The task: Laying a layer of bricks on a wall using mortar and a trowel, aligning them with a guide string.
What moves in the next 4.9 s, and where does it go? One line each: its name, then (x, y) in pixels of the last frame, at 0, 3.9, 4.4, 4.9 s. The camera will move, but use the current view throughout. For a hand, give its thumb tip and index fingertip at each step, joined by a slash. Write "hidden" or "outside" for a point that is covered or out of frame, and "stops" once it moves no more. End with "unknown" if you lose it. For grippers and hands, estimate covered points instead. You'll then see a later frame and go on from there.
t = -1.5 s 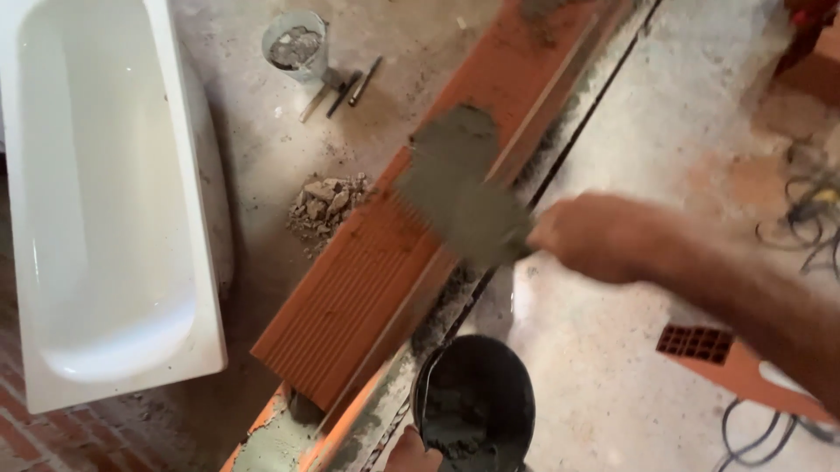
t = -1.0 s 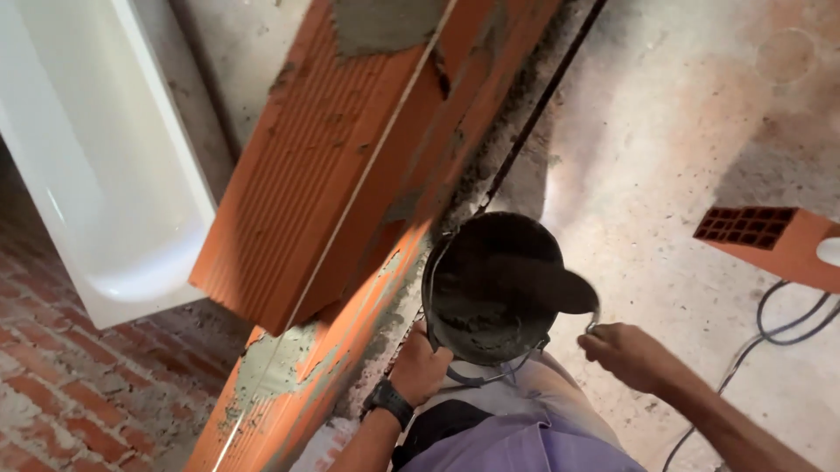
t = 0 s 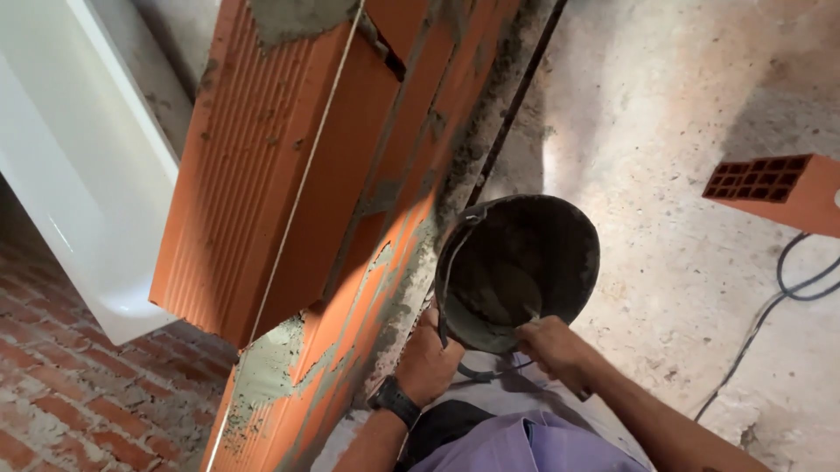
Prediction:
metal bricklaying trowel: (517, 299) (357, 130) (446, 167) (398, 136)
right hand: (524, 329)/(536, 352) (374, 187)/(379, 223) (437, 225)/(430, 242) (395, 241)/(391, 249)

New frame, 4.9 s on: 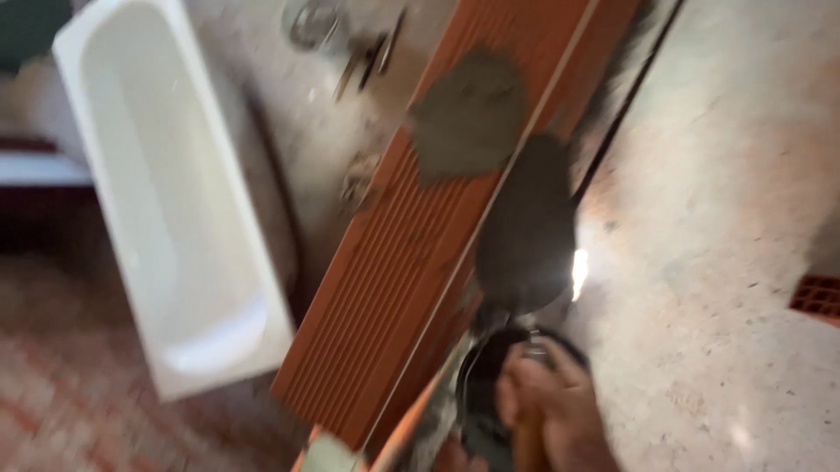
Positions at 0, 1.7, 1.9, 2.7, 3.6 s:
metal bricklaying trowel: (526, 256) (677, 458) (571, 441) outside outside
black mortar bucket: hidden (582, 457) outside outside outside
right hand: (520, 361)/(513, 367) (683, 468)/outside outside outside outside

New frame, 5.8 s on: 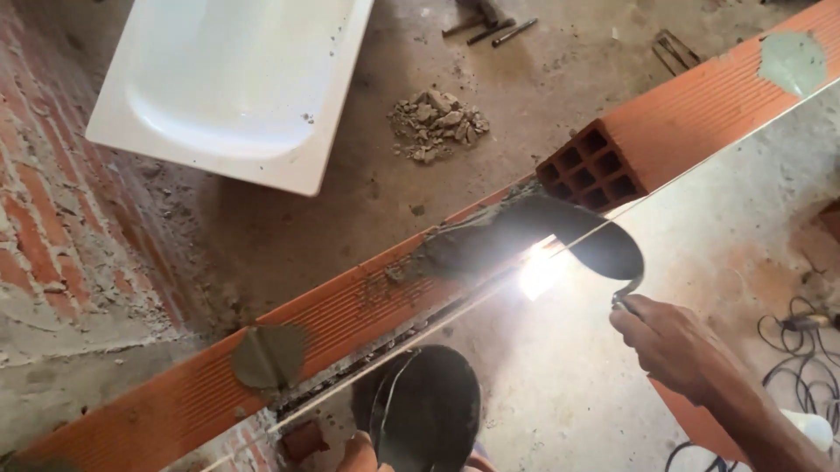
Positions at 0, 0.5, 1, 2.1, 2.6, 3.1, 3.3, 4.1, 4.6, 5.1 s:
metal bricklaying trowel: (604, 249) (549, 248) (542, 230) (460, 445) (420, 457) (479, 371) (496, 270) (457, 440) outside (423, 470)
black mortar bucket: hidden (412, 425) (424, 425) (462, 425) (432, 411) (403, 420) (402, 426) (416, 440) (446, 442) (452, 430)
right hand: (618, 316)/(641, 339) (555, 329)/(568, 350) (597, 303)/(582, 287) outside outside (533, 442)/(551, 449) (549, 333)/(559, 331) outside outside outside

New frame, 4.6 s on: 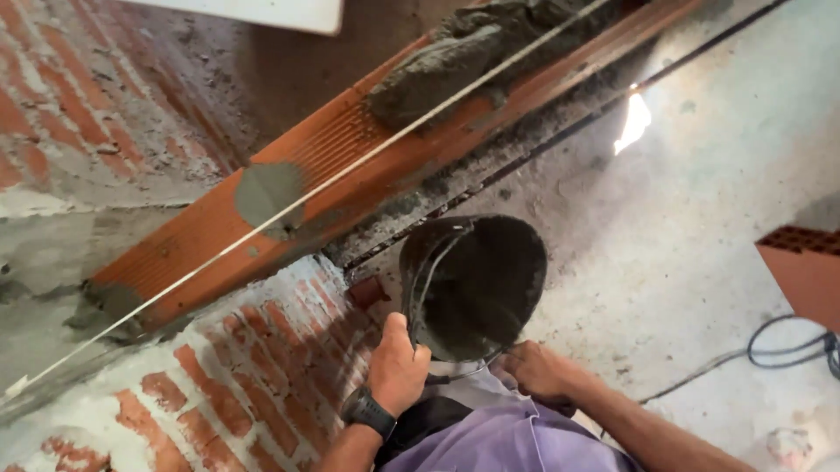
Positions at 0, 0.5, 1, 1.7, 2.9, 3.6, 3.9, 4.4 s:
metal bricklaying trowel: (475, 334) (449, 310) (449, 295) (480, 295) (495, 299) (460, 313) (462, 304) (426, 203)
black mortar bucket: (474, 287) (479, 275) (479, 272) (470, 284) (480, 288) (465, 274) (434, 282) (405, 302)
left hand: (416, 347)/(404, 339) (417, 336)/(404, 332) (417, 336)/(405, 328) (419, 339)/(408, 331) (416, 346)/(406, 340) (406, 344)/(393, 340) (388, 350)/(383, 327) (366, 345)/(367, 329)
right hand: (518, 365)/(514, 373) (510, 352)/(502, 331) (505, 344)/(494, 336) (514, 331)/(516, 327) (541, 307)/(549, 318) (492, 341)/(499, 359) (500, 340)/(516, 354) (483, 229)/(522, 237)

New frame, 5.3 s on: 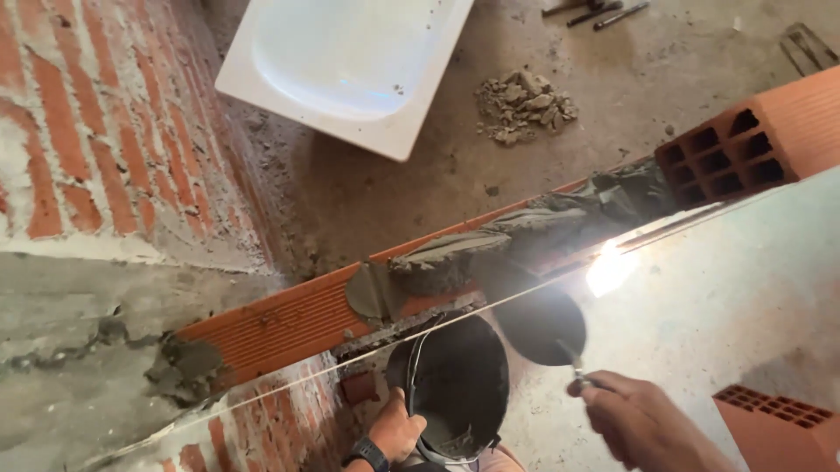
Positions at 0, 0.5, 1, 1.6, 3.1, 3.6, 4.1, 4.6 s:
metal bricklaying trowel: (542, 323) (605, 274) (720, 220) (583, 272) (470, 320) (545, 351) (488, 302) (472, 403)
black mortar bucket: (449, 385) (452, 378) (451, 375) (452, 374) (443, 391) (465, 369) (433, 382) (451, 371)
left hand: (419, 417)/(409, 409) (419, 408)/(412, 401) (416, 407)/(411, 397) (422, 401)/(414, 393) (410, 405)/(405, 397) (429, 391)/(403, 369) (389, 413)/(379, 405) (409, 423)/(404, 409)
right hand: (582, 388)/(568, 405) (627, 333)/(641, 366) (720, 283)/(735, 317) (579, 348)/(589, 367) (510, 387)/(512, 367) (560, 410)/(567, 435) (485, 352)/(481, 338) (494, 455)/(494, 458)

